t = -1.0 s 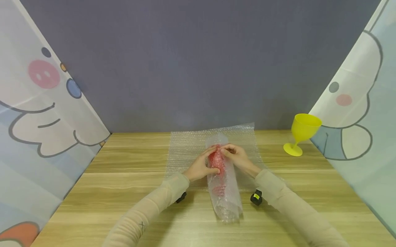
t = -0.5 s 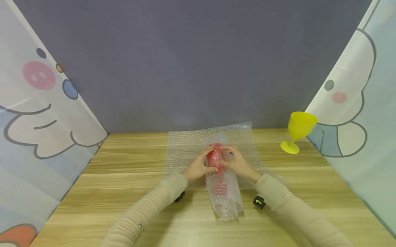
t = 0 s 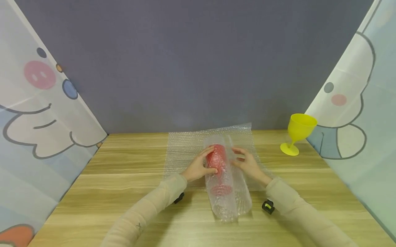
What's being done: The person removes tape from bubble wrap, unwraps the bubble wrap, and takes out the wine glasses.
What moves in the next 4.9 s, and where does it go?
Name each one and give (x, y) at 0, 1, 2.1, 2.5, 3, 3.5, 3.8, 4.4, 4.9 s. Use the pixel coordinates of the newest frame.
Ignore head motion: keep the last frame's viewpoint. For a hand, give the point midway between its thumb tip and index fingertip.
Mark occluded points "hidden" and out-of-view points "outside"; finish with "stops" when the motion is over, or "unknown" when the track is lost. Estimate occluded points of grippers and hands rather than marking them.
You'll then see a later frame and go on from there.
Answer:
red plastic wine glass: (218, 164) (217, 164) (217, 164) (217, 164) (216, 164) (213, 164) (213, 163) (212, 164) (206, 164)
left hand: (216, 161) (216, 161) (216, 160) (216, 161) (212, 160) (210, 157) (214, 157) (220, 163) (206, 165)
right hand: (232, 157) (248, 157) (248, 169) (246, 169) stops

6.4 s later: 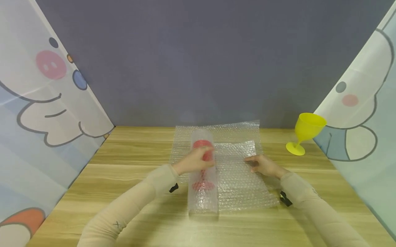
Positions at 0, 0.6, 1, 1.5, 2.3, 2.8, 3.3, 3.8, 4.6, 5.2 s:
clear bubble wrap sheet: (218, 176) (217, 176) (217, 176) (216, 176) (215, 175) (212, 175) (209, 175) stops
left hand: (214, 158) (224, 175) (222, 176) (220, 173) (193, 169) (170, 173) (158, 181) (156, 185) (175, 168) (176, 169)

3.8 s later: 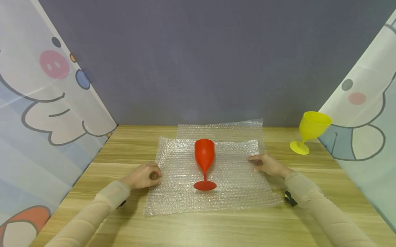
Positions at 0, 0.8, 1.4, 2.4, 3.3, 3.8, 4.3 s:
left hand: (158, 184) (177, 167) stops
right hand: (253, 167) (252, 167) (253, 167) (239, 159) (212, 147) (202, 150) (196, 153)

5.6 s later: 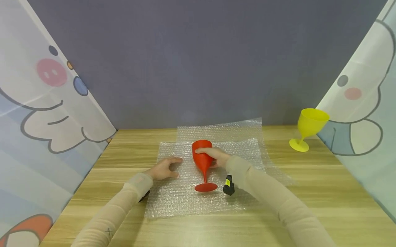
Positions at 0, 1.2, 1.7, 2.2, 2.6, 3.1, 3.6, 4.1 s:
red plastic wine glass: (203, 161) (219, 156) (232, 151) (248, 141) (264, 136) (284, 133) (297, 137) (306, 139)
right hand: (199, 154) (217, 146) (230, 141) (249, 133) (268, 128) (289, 126) (302, 131) (313, 133)

